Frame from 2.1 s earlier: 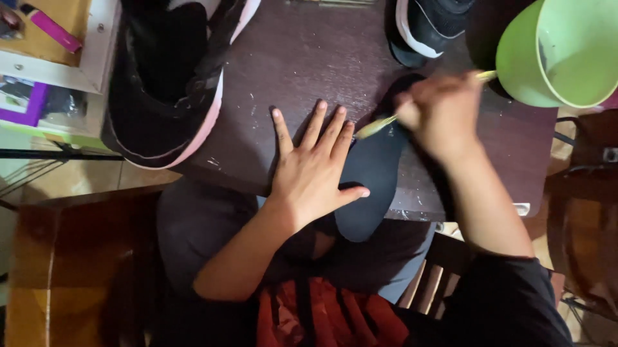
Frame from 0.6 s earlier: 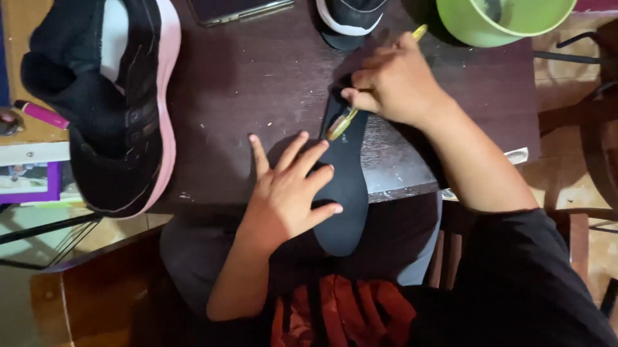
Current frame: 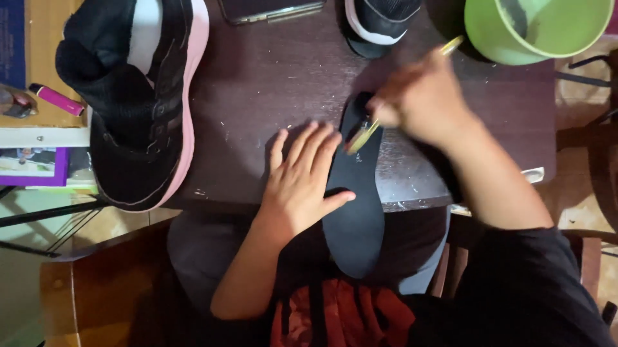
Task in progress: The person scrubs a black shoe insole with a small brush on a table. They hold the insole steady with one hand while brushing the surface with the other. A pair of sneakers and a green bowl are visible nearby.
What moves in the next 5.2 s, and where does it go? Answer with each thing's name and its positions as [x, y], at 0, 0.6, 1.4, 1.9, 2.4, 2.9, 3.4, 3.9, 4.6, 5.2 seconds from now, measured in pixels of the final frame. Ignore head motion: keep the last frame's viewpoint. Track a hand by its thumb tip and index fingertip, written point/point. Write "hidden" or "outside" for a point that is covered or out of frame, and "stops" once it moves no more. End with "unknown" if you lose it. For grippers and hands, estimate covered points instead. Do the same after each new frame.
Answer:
black shoe insole: [355, 186] [357, 185] [360, 189] [359, 188] [335, 196] [334, 192] stops
yellow toothbrush: [403, 95] [408, 83] [391, 93] [408, 71] [379, 99] [405, 72] [396, 89] [380, 95] [399, 85] [400, 89]
left hand: [350, 197]/[336, 137] [350, 196]/[334, 148] [356, 195]/[358, 159] [353, 196]/[357, 166] [335, 212]/[327, 179] [335, 209]/[335, 160] [336, 211]/[337, 163] [337, 209]/[338, 163] [337, 209]/[338, 161] [338, 208]/[335, 153]
right hand: [367, 98]/[387, 109] [372, 84]/[389, 94] [363, 104]/[374, 108] [377, 61]/[395, 76] [344, 137]/[365, 105] [369, 113]/[403, 82] [362, 136]/[389, 104] [345, 142]/[362, 105] [363, 131]/[396, 102] [369, 144]/[395, 109]

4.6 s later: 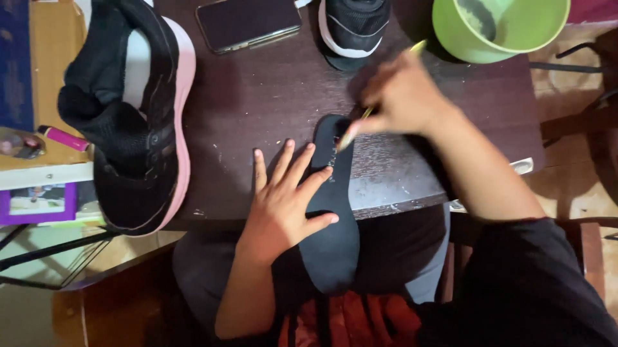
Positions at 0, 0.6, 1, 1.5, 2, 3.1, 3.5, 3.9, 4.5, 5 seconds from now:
yellow toothbrush: [380, 96] [381, 101] [390, 94] [370, 114] [367, 101] [380, 98] [376, 94] [361, 118] [375, 117] [369, 127]
left hand: [334, 220]/[329, 174] [335, 219]/[327, 166] [338, 219]/[320, 158] [338, 218]/[321, 158] [339, 218]/[321, 156] [340, 218]/[315, 146] [339, 216]/[314, 144] [336, 216]/[314, 145] [340, 217]/[324, 152] [340, 216]/[318, 154]
right hand: [350, 143]/[380, 112] [357, 155]/[379, 119] [363, 143]/[390, 108] [355, 160]/[367, 132] [332, 146]/[358, 115] [355, 142]/[372, 116] [344, 136]/[367, 111] [333, 169]/[355, 138] [352, 168]/[370, 142] [354, 187]/[370, 154]

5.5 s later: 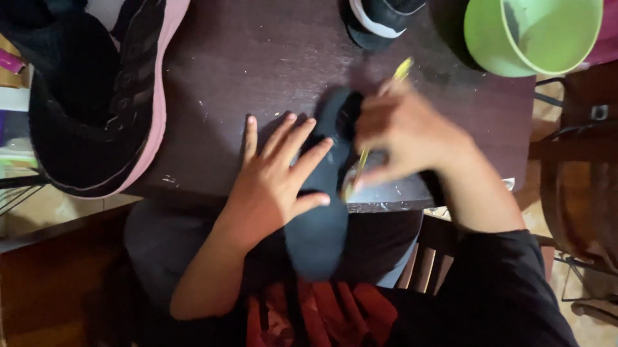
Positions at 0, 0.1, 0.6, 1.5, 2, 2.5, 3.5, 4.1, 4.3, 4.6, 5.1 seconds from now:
black shoe insole: [323, 183] [320, 165] [334, 170] [342, 158] [317, 146] [327, 133] [329, 130] [337, 128] [335, 133] stops
yellow toothbrush: [375, 131] [391, 106] [387, 108] outside [358, 117] [382, 101] [346, 138] [340, 146] [367, 112] [358, 119] [357, 114]
left hand: [325, 201]/[326, 144] [322, 184]/[320, 159] [330, 232]/[336, 153] [321, 187]/[326, 145] [305, 189]/[304, 139] [307, 229]/[309, 132] [311, 208]/[298, 119] [309, 214]/[301, 127] [308, 214]/[303, 126] [310, 214]/[303, 126] [310, 217]/[306, 113]
right hand: [355, 197]/[372, 160] [362, 166]/[375, 134] [360, 149]/[375, 124] outside [331, 161]/[354, 132] [334, 155]/[366, 134] [321, 177]/[345, 152] [315, 187]/[339, 160] [325, 161]/[351, 136] [322, 174]/[338, 151] [322, 163]/[339, 140]

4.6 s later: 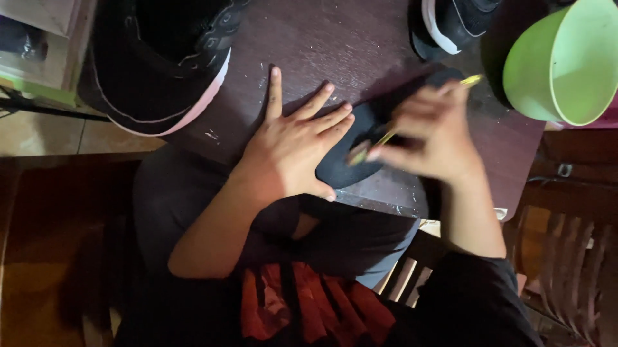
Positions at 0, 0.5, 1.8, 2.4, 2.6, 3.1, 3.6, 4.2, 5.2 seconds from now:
black shoe insole: [381, 127] [381, 128] [386, 128] [392, 126] [389, 128] [390, 122] [390, 125] [397, 126] [406, 121]
yellow toothbrush: [413, 120] [413, 115] [379, 137] [396, 137] [441, 109] [429, 106] [430, 100] [385, 132] [413, 126]
left hand: [335, 201]/[350, 115] [334, 204]/[366, 102] [333, 204]/[366, 95] [338, 203]/[369, 97] [336, 203]/[369, 97] [336, 203]/[366, 95] [335, 201]/[365, 93] [342, 181]/[367, 92] [363, 170]/[370, 88]
right hand: [364, 164]/[382, 146] [366, 154]/[384, 136] [345, 166]/[375, 148] [364, 175]/[391, 156] [379, 141]/[403, 125] [385, 130]/[405, 118] [382, 120]/[409, 111] [348, 164]/[376, 147] [375, 157]/[397, 143]

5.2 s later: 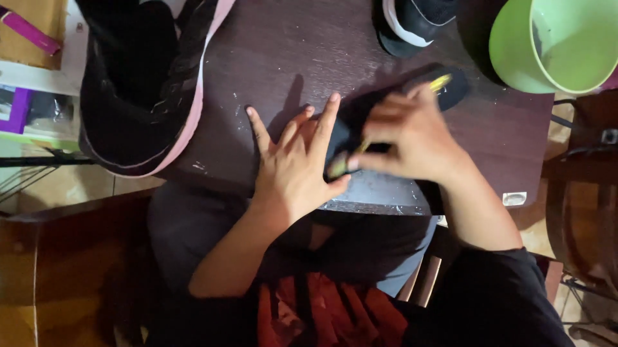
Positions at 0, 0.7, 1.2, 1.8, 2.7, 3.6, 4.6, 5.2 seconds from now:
black shoe insole: [380, 122] [383, 117] [369, 116] [366, 122] [368, 117] [366, 115] [373, 111] [373, 110]
yellow toothbrush: [387, 126] [444, 108] [419, 120] [385, 115] [426, 82] [427, 82] [427, 101] [433, 97]
left hand: [350, 176]/[334, 99] [338, 179]/[337, 106] [350, 188]/[328, 118] [349, 192]/[324, 117] [351, 190]/[323, 116] [350, 191]/[322, 118] [353, 186]/[323, 115] [348, 185]/[326, 116]
right hand: [354, 163]/[377, 145] [399, 148]/[413, 129] [383, 146]/[400, 136] [343, 137]/[381, 122] [373, 107]/[398, 93] [376, 109]/[408, 101] [382, 142]/[400, 127] [385, 141]/[404, 125]

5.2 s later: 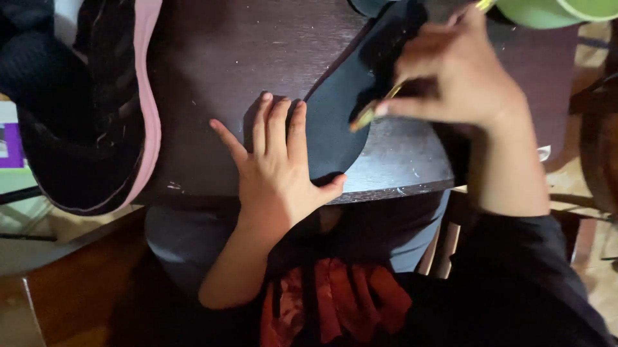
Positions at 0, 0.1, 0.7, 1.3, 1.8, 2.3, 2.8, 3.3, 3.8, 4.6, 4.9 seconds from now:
black shoe insole: [352, 92] [357, 91] [357, 98] [341, 116] [333, 132] [333, 139] [328, 140] [331, 142] [330, 138] [341, 138] [340, 139]
yellow toothbrush: [419, 66] [411, 78] [434, 67] [399, 80] [397, 84] [411, 53] [389, 60] [401, 54] [385, 69] [605, 11] outside
left hand: [339, 177]/[299, 109] [339, 177]/[301, 107] [344, 186]/[306, 124] [352, 189]/[307, 122] [347, 195]/[299, 125] [350, 195]/[299, 109] [352, 194]/[298, 107] [353, 194]/[299, 107] [352, 196]/[300, 108] stops
right hand: [370, 127]/[391, 104] [364, 141]/[388, 118] [384, 128]/[409, 102] [368, 130]/[389, 108] [368, 126]/[388, 107] [359, 102]/[382, 86] [348, 103]/[371, 81] [348, 92]/[381, 85] [344, 120]/[376, 102] [555, 2]/outside outside

